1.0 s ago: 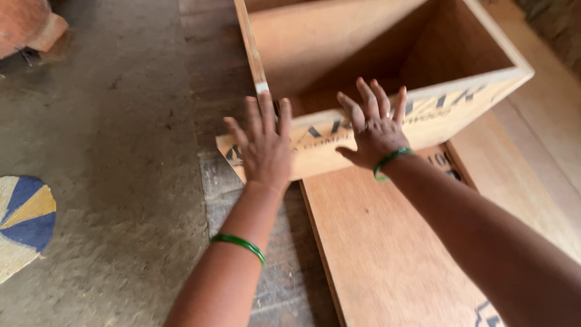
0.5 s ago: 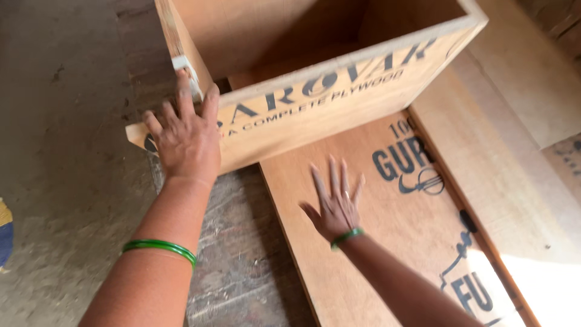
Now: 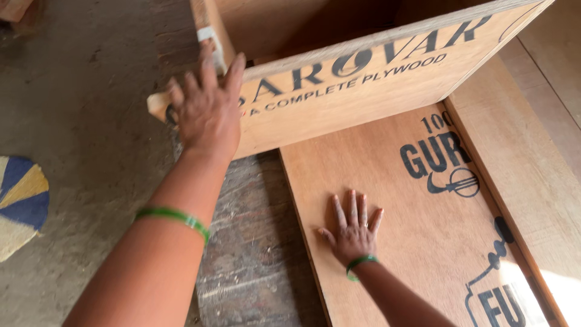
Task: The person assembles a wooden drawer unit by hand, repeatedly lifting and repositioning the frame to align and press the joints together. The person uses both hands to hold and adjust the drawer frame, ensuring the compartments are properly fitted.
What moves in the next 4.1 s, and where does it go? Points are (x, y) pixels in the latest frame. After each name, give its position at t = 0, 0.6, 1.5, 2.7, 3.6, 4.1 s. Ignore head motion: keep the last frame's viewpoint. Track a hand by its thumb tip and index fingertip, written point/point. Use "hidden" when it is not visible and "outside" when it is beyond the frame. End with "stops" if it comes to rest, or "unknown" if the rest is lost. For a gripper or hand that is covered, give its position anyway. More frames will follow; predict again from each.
plywood drawer frame with three compartments: (345, 50) (364, 26) (364, 26) (364, 26) (357, 50) (368, 52)
left hand: (235, 103)/(237, 46) (228, 254)/(225, 199) (107, 282)/(97, 221) (94, 54)/(102, 1) (160, 10)/outside outside
right hand: (319, 228)/(336, 193) (311, 247)/(330, 210) (248, 206)/(263, 173) (211, 72)/(234, 42) (202, 56)/(227, 11) (201, 26)/(235, 7)

